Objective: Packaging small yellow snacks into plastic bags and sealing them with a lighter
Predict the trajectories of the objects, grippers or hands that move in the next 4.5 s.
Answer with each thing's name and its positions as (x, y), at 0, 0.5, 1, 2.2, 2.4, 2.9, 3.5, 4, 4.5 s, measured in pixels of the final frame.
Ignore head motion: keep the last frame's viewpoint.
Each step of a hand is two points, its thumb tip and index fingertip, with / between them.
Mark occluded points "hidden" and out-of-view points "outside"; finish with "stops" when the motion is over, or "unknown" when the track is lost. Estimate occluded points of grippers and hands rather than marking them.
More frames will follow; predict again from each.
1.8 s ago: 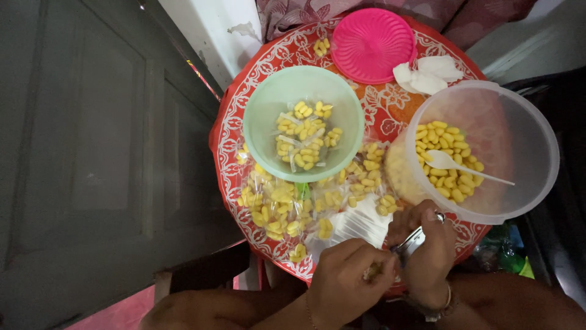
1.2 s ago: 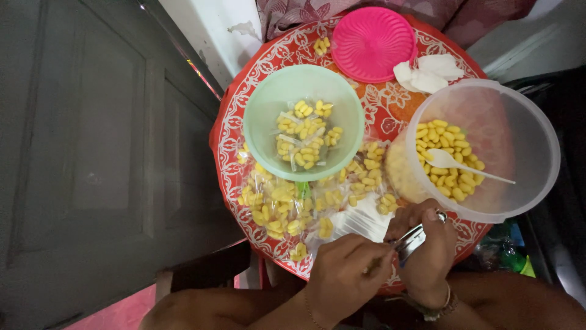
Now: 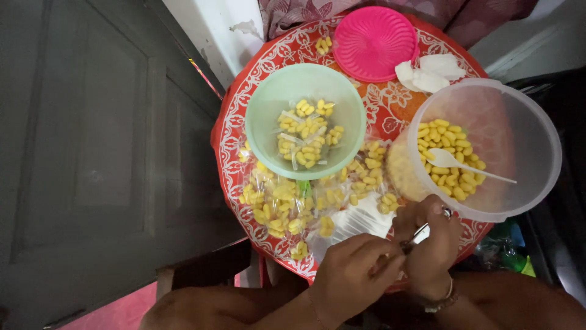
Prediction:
small clear bag of yellow snacks: (381, 264) (397, 261) (400, 249) hidden hidden hidden hidden hidden hidden
left hand: (399, 256)/(395, 256) (407, 267)/(403, 248) (402, 268)/(402, 242) (391, 262)/(405, 243) (393, 262)/(404, 246) (394, 257)/(402, 243) (392, 257)/(399, 245) (393, 258)/(401, 247) (394, 262)/(402, 248)
right hand: (433, 200)/(416, 232) (445, 198)/(433, 221) (440, 198)/(428, 221) (441, 199)/(427, 221) (440, 198)/(426, 220) (441, 198)/(424, 217) (443, 197)/(426, 217) (442, 200)/(424, 222) (440, 200)/(425, 224)

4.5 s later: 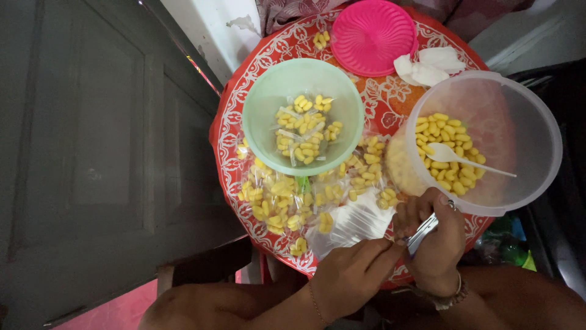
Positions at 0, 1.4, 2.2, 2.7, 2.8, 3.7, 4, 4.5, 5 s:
small metal stapler: (423, 233) (422, 234) (422, 235) (423, 236) (423, 235) (442, 226) (435, 228) (360, 235) (362, 237)
small clear bag of yellow snacks: hidden (394, 241) (394, 242) (394, 243) (395, 243) (368, 219) (309, 154) (301, 138) (300, 127)
left hand: (393, 258)/(401, 243) (392, 258)/(402, 244) (393, 258)/(402, 245) (393, 260)/(404, 247) (395, 257)/(405, 245) (368, 224)/(371, 197) (310, 163)/(305, 153) (290, 147)/(281, 145) (313, 152)/(303, 134)
right hand: (439, 195)/(424, 220) (437, 198)/(423, 224) (435, 197)/(425, 225) (439, 198)/(425, 226) (439, 197)/(426, 225) (472, 197)/(450, 209) (461, 200)/(435, 209) (348, 241)/(359, 238) (362, 246)/(362, 236)

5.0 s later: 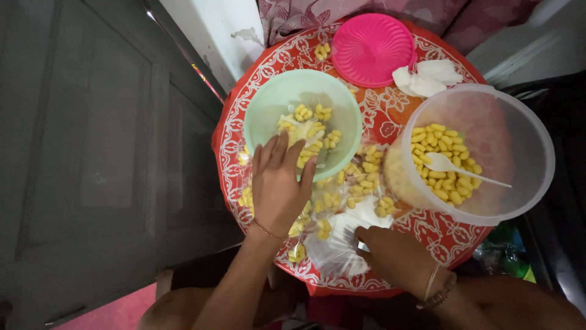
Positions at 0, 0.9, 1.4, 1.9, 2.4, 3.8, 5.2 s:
small metal stapler: (362, 244) (361, 230) (359, 227) (362, 219) (392, 220) (417, 222) (423, 222)
left hand: (313, 159)/(304, 142) (314, 187)/(311, 190) (319, 189)/(315, 192) (320, 190)/(316, 192) (311, 189)/(323, 178) (364, 225)/(364, 224) (358, 211)/(348, 201)
right hand: (361, 253)/(361, 244) (359, 236)/(358, 211) (356, 233)/(353, 200) (357, 225)/(357, 191) (373, 212)/(371, 182) (383, 220)/(387, 220) (385, 213)/(389, 213)

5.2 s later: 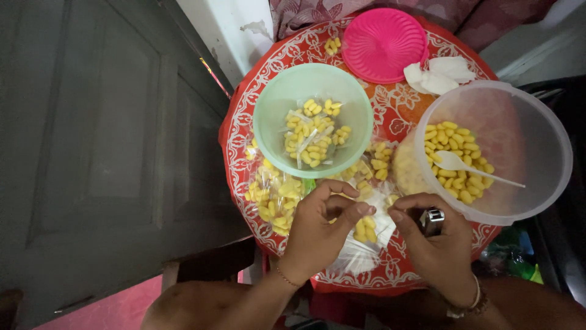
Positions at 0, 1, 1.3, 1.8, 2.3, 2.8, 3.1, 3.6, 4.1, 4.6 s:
small metal stapler: (433, 220) (437, 222) (435, 219) (439, 213) (442, 215) (439, 215) (439, 215) (434, 215) (432, 220) (426, 233)
small clear bag of yellow snacks: (368, 225) (380, 205) (378, 209) (373, 212) (374, 215) (376, 213) (376, 213) (381, 210) (381, 207) (382, 203)
left hand: (367, 207)/(357, 197) (364, 206)/(369, 201) (364, 205)/(368, 201) (356, 201)/(359, 199) (358, 202)/(359, 201) (363, 204)/(363, 203) (364, 205)/(363, 203) (364, 208)/(370, 202) (366, 208)/(367, 201) (357, 213)/(367, 205)
right hand: (395, 210)/(399, 210) (398, 207)/(405, 203) (396, 210)/(403, 205) (399, 204)/(405, 206) (404, 210)/(412, 205) (398, 207)/(406, 211) (399, 206)/(402, 212) (403, 205)/(403, 202) (399, 208)/(403, 205) (410, 207)/(401, 206)

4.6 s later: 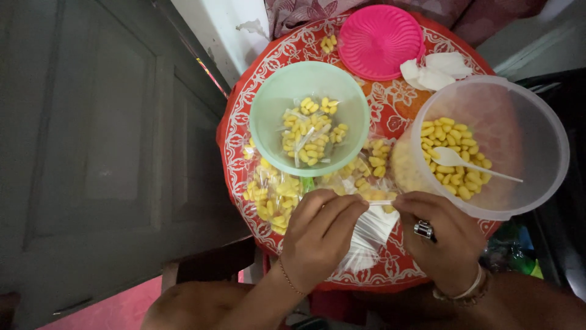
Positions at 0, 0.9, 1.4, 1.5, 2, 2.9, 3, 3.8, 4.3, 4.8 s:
small metal stapler: (424, 230) (433, 214) (422, 212) (421, 212) (411, 216) (423, 216) (426, 215) (430, 231) (418, 231) (419, 232)
small clear bag of yellow snacks: (379, 201) (378, 216) (375, 221) (375, 221) (372, 217) (371, 223) (370, 224) (365, 244) (373, 248) (381, 252)
left hand: (353, 211)/(364, 203) (363, 209)/(366, 209) (360, 211)/(366, 206) (359, 212)/(366, 208) (360, 218)/(364, 213) (376, 226)/(374, 211) (377, 223)/(378, 219) (390, 236)/(386, 243) (394, 238)/(386, 244) (392, 239)/(387, 251)
right hand: (408, 204)/(399, 203) (399, 210)/(402, 217) (387, 222)/(395, 216) (387, 223)/(394, 216) (385, 221)/(389, 217) (385, 223)/(395, 218) (386, 222)/(396, 218) (444, 197)/(434, 222) (436, 204)/(418, 218) (434, 206)/(420, 228)

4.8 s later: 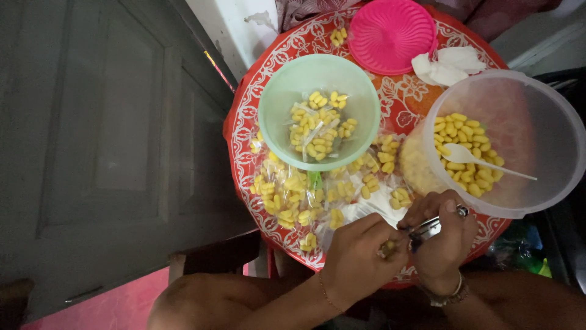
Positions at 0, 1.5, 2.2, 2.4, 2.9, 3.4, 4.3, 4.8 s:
small metal stapler: (428, 228) (431, 229) (446, 226) (446, 224) (443, 227) stops
small clear bag of yellow snacks: (388, 248) (394, 251) (414, 245) (416, 242) (407, 242) (395, 245) stops
left hand: (400, 235)/(394, 246) (408, 244)/(405, 249) (421, 255)/(419, 233) (417, 253)/(416, 236) (414, 254)/(419, 236) (405, 251)/(417, 231) (405, 246)/(416, 231) (405, 244)/(417, 230)
right hand: (444, 202)/(429, 224) (443, 196)/(434, 223) (472, 190)/(457, 217) (470, 187)/(454, 213) (461, 194)/(451, 219) (461, 194)/(446, 217) (459, 188)/(444, 212) (460, 187)/(443, 209)

